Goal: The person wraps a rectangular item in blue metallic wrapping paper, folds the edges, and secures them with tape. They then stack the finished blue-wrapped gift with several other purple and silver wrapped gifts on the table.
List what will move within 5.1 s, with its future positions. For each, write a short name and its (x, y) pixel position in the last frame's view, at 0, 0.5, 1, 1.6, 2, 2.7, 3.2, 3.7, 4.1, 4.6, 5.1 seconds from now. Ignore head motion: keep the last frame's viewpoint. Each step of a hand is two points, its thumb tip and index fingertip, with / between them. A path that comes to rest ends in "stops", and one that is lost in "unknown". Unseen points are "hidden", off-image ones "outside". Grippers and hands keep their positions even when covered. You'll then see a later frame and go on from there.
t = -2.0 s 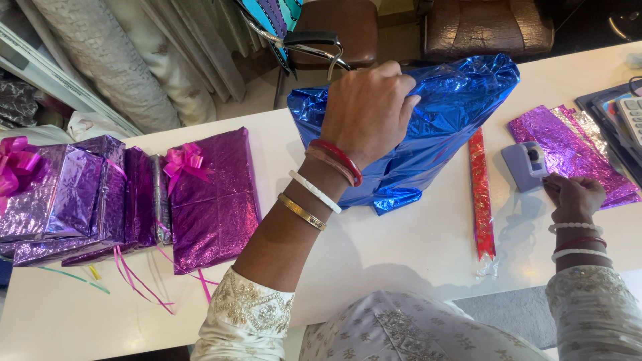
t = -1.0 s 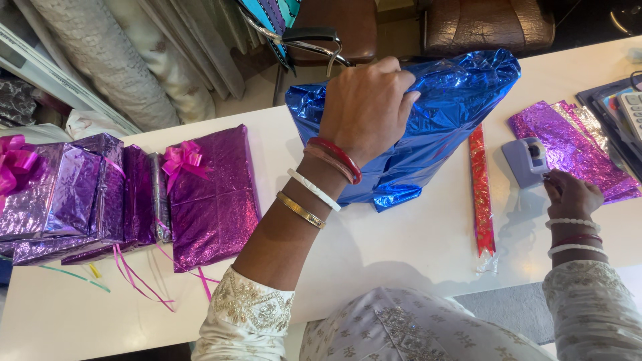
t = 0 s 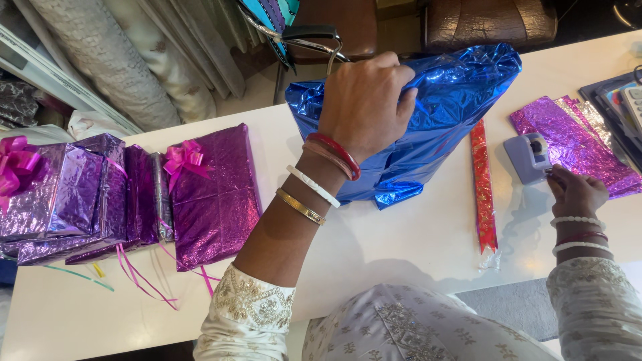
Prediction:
blue foil-wrapped gift: (414, 130) (413, 131) (413, 132) (413, 132) (413, 132) (414, 132) (408, 135) (407, 132) (406, 131) (408, 130) (413, 159)
left hand: (414, 88)/(405, 86) (415, 89)/(404, 87) (414, 90)/(405, 88) (415, 91)/(404, 89) (415, 91)/(406, 89) (416, 89)/(408, 85) (417, 88)/(412, 75) (409, 94)/(390, 70) (407, 88)/(391, 67) (406, 87)/(393, 66) (414, 186)/(404, 150)
right hand: (558, 164)/(573, 173) (558, 166)/(585, 168) (559, 165)/(585, 171) (559, 165)/(591, 172) (560, 165)/(589, 172) (567, 156)/(603, 154) (442, 87)/(459, 57) (440, 90)/(456, 59) (440, 88)/(456, 59) (440, 84)/(458, 57) (458, 184)/(485, 117)

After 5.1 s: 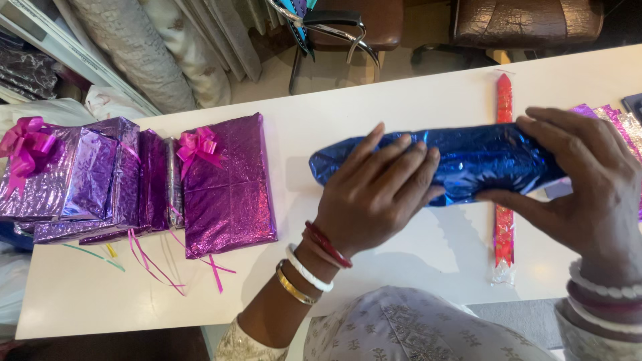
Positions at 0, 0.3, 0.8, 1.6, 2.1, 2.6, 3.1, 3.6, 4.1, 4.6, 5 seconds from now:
blue foil-wrapped gift: (437, 164) (417, 202) (359, 187) (354, 183) (355, 184) (350, 168) (345, 153) (338, 149) stops
flat magenta gift with pink bow: (228, 186) (228, 186) (228, 186) (228, 186) (228, 186) (228, 186) (228, 186) (227, 175) (226, 169) (285, 138) (364, 146)
left hand: (440, 196)/(433, 157) (421, 246)/(429, 235) (364, 258)/(369, 237) (337, 254)/(349, 234) (351, 264)/(310, 226) (343, 249)/(301, 209) (329, 229)/(288, 211) (224, 223)/(204, 234) (213, 233)/(210, 226) (274, 235)/(260, 204) (316, 209)/(309, 176)
right hand: (485, 196)/(525, 127) (482, 238)/(528, 212) (424, 250)/(419, 243) (393, 273)/(389, 231) (386, 254)/(407, 201) (379, 236)/(398, 186) (373, 213)/(393, 168) (280, 214)/(286, 192) (260, 194)/(276, 177) (340, 190)/(353, 160) (414, 213)/(439, 165)

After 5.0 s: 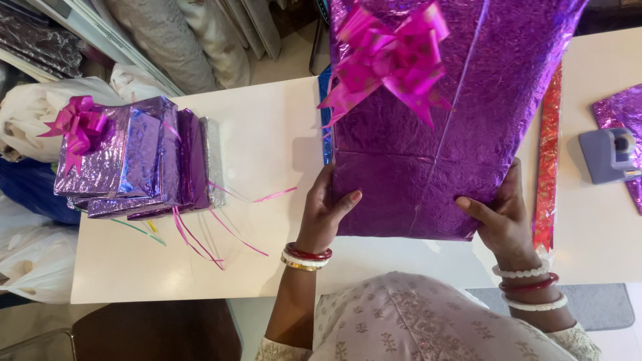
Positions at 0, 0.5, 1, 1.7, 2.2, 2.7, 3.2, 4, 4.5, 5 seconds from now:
flat magenta gift with pink bow: (436, 130) (421, 157) (443, 125) (429, 198) (424, 147) (437, 142) (390, 188) (378, 133) (401, 193) (401, 193)
small lilac gift box with pink bow: (106, 152) (106, 152) (106, 152) (106, 152) (106, 152) (106, 152) (106, 152) (106, 152) (106, 152) (133, 133)
left hand: (360, 194)/(350, 160) (341, 161)/(340, 128) (350, 176)/(324, 141) (346, 182)/(360, 171) (342, 199)/(348, 158) (307, 181)/(326, 159) (295, 196)/(316, 187) (350, 189)/(332, 169) (74, 193)/(58, 198) (113, 164)/(119, 159)
right hand: (461, 198)/(490, 147) (494, 158)/(483, 141) (500, 175)/(484, 154) (473, 228)/(490, 195) (468, 224)/(468, 188) (469, 230)/(489, 196) (445, 164)/(462, 138) (415, 160)/(447, 127) (247, 170)/(250, 135) (160, 166)/(179, 109)

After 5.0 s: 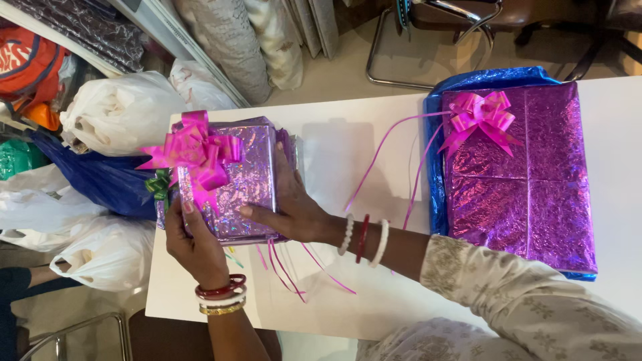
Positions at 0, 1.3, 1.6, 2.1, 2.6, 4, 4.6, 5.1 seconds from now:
small lilac gift box with pink bow: (227, 182) outside outside outside outside outside outside (618, 236)
left hand: (189, 206)/(191, 196) (579, 226)/(567, 159) (589, 224)/(569, 160) (517, 206)/(533, 153) (591, 216)/(553, 157) (624, 294)/(589, 188) (630, 268)/(574, 202) (600, 311)/(543, 235)
right hand: (244, 212)/(266, 143) outside outside (640, 228)/outside (624, 239)/outside outside outside outside

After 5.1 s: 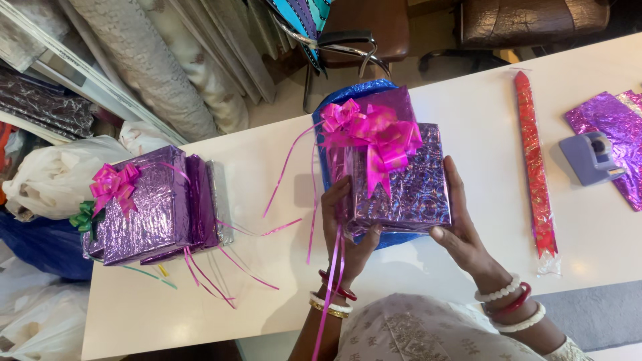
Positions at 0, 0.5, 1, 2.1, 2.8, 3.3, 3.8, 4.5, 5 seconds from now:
small lilac gift box with pink bow: (399, 178) (377, 168) (384, 163) (384, 151) stops
large lilac gift box with pink bow: (143, 206) (143, 206) (143, 206) (185, 190) (200, 170) (237, 182) (243, 196) (317, 199) (312, 209)
left hand: (380, 225)/(346, 183) (370, 210)/(340, 180) (363, 223)/(339, 179) (191, 218)/(177, 214) (232, 206)/(211, 185) (264, 219)/(244, 184) (278, 197)/(282, 169) (297, 204)/(320, 193) (274, 217)/(296, 195)
right hand: (426, 228)/(447, 160) (391, 191)/(407, 149) (401, 179)/(427, 150) (228, 212)/(246, 180) (290, 205)/(307, 167) (339, 216)/(355, 182) (324, 248)/(365, 187) (362, 203)/(378, 180) (358, 240)/(398, 209)

